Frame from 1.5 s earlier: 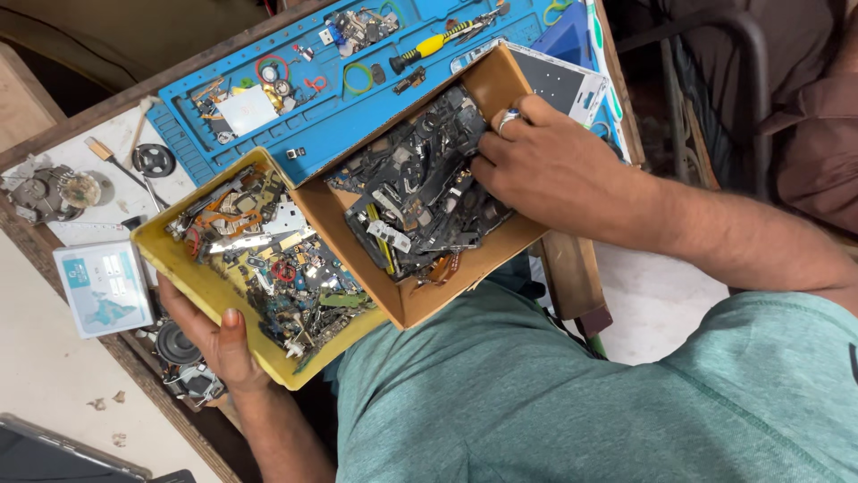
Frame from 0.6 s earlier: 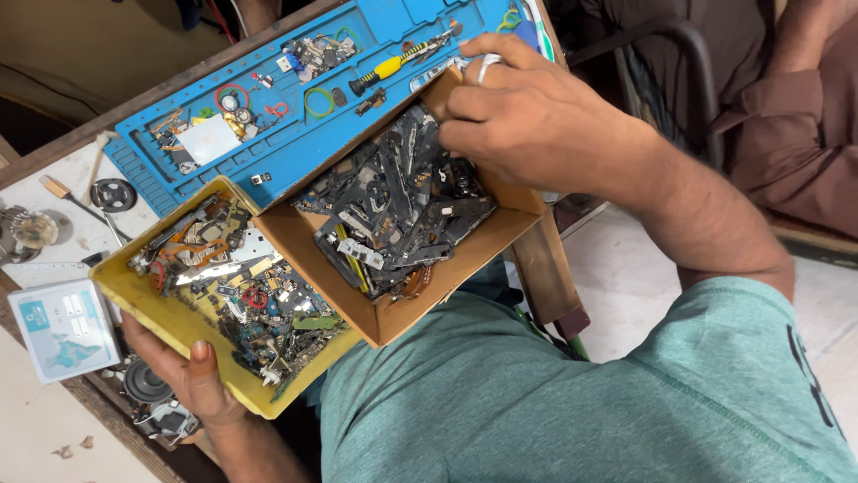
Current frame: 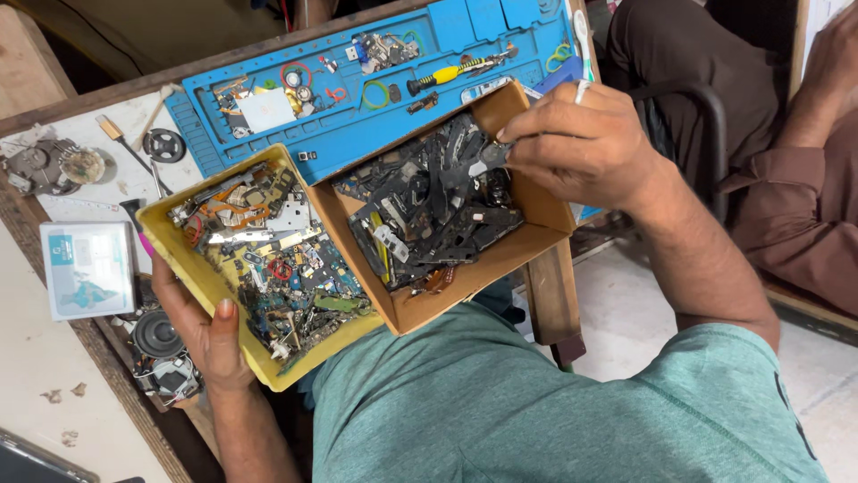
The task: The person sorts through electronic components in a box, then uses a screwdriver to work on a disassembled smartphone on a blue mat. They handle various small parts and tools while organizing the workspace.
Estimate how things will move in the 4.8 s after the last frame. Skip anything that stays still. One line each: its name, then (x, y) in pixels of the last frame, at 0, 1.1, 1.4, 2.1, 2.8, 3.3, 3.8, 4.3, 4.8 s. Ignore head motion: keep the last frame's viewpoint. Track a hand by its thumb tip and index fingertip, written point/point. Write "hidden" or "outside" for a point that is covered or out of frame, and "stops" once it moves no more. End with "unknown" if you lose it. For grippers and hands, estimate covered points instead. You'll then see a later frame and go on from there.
brown cardboard box of phone parts: (436, 208) (451, 225) (432, 215) (436, 218) (431, 207) (489, 138) (435, 133) (461, 108) (500, 170)
yellow plastic tray of components: (261, 266) (258, 275) (257, 270) (253, 270) (249, 266) (314, 219) (305, 203) (293, 223) (277, 255)
left hand: (231, 308)/(165, 251) (231, 304)/(155, 256) (232, 307)/(160, 252) (231, 313)/(163, 259) (226, 318)/(158, 264) (281, 239)/(216, 196) (305, 228)/(216, 187) (275, 254)/(185, 210) (265, 294)/(174, 250)
right hand: (511, 161)/(521, 161) (497, 178)/(482, 149) (507, 215)/(497, 218) (508, 171)/(501, 166) (510, 179)/(469, 159) (550, 196)/(535, 163) (430, 238)/(438, 204) (455, 195)/(458, 170) (456, 264)/(471, 249)

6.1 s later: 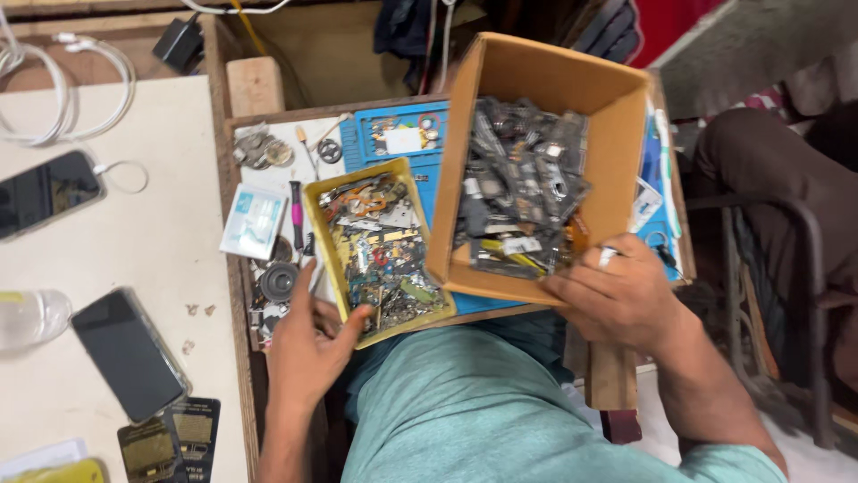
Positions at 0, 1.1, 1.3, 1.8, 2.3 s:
brown cardboard box of phone parts: (536, 172) (537, 179) (528, 183) (480, 140) outside
yellow plastic tray of components: (378, 251) (76, 192) (64, 181) (81, 181) (133, 189)
left hand: (366, 314)/(313, 263) (102, 270)/(102, 251) (82, 248)/(77, 229) (105, 244)/(50, 231) (136, 227)/(78, 218)
right hand: (559, 295)/(548, 281) (579, 303)/(562, 279) (569, 299)/(555, 279) (542, 260)/(526, 239) (109, 124)/(78, 92)

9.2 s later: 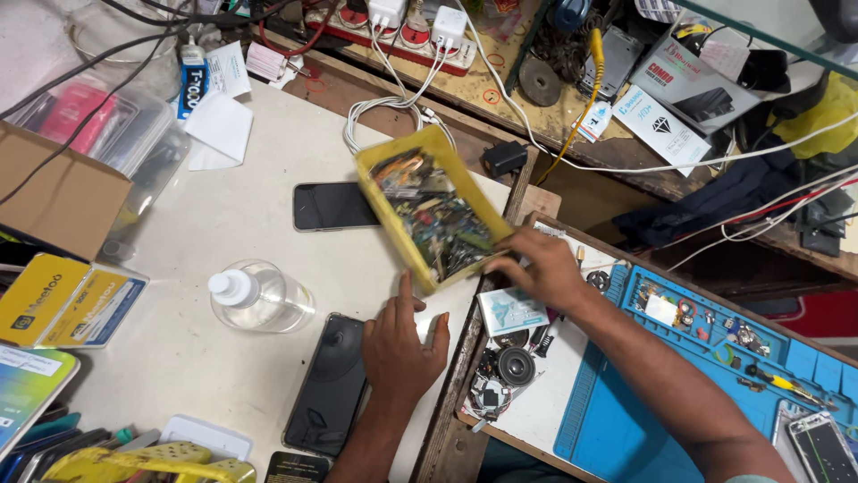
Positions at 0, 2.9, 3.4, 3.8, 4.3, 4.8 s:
small clear plastic case with teal label: (512, 309) (512, 309) (512, 309) (512, 309) (537, 316) (639, 450)
left hand: (442, 317)/(406, 274) (453, 330)/(443, 313) (441, 318)/(432, 305) (466, 341)/(458, 315) (513, 333)/(510, 285) (591, 468)/(582, 413)

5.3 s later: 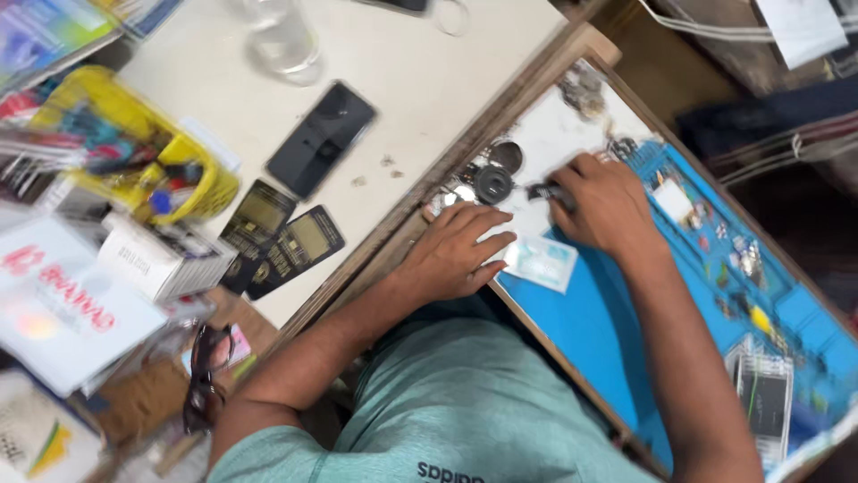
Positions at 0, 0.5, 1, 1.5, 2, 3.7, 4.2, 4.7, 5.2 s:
pink and black screwdriver: (547, 192) (571, 194) (607, 240) (537, 181) (541, 205) hidden hidden hidden hidden
slim black and silver screwdriver: (556, 197) (565, 200) (574, 203) (584, 206) (553, 201) hidden hidden hidden hidden
thin metal tool with wooden ends: (600, 150) (600, 150) (600, 150) (600, 150) (600, 150) (600, 150) (597, 157) (595, 163) (585, 173)
left hand: (498, 268)/(509, 237) (383, 186)/(366, 144) (584, 242)/(599, 213) (551, 205)/(567, 184) (550, 219)/(575, 215) (312, 144)/(276, 89) (436, 231)/(436, 174) (448, 227)/(441, 177) (440, 227)/(442, 179)
right hand: (555, 205)/(556, 183) (589, 208)/(588, 193) (594, 252)/(604, 224) (615, 214)/(619, 198) (562, 237)/(566, 221) (579, 258)/(590, 242) (579, 198)/(590, 176) (578, 212)/(586, 188) (523, 278)/(535, 239)

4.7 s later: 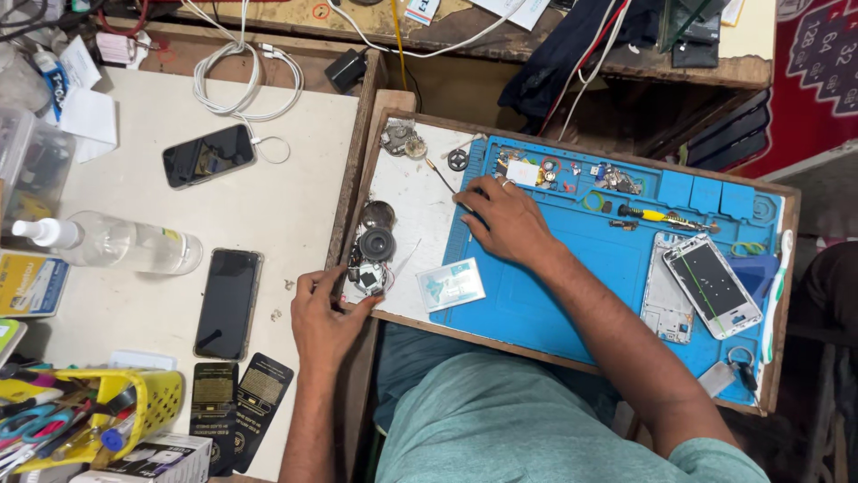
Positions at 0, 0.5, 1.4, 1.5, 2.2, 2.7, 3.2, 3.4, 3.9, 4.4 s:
small clear plastic case with teal label: (450, 284) (447, 286) hidden hidden (450, 282) (418, 233) (442, 232) (421, 239) (404, 239) (404, 239)
flat silver metal blade tool: (406, 259) (406, 259) hidden hidden (688, 266) (622, 254) (592, 266) stops
left hand: (375, 300)/(342, 266) (365, 305)/(339, 269) (371, 300)/(340, 276) (378, 303)/(346, 280) (452, 298)/(440, 251) (435, 257)/(416, 213) (467, 240)/(453, 221) (442, 235)/(428, 220) (522, 317)/(524, 265) (463, 349)/(473, 334)
right hand: (465, 220)/(459, 199) (456, 303)/(445, 265) (387, 284)/(391, 281) (401, 279)/(404, 275) (675, 305)/(675, 280) (630, 305)/(613, 271) (584, 312)/(580, 291) (577, 309)/(576, 291) (569, 310)/(568, 293) (567, 310)/(565, 292)

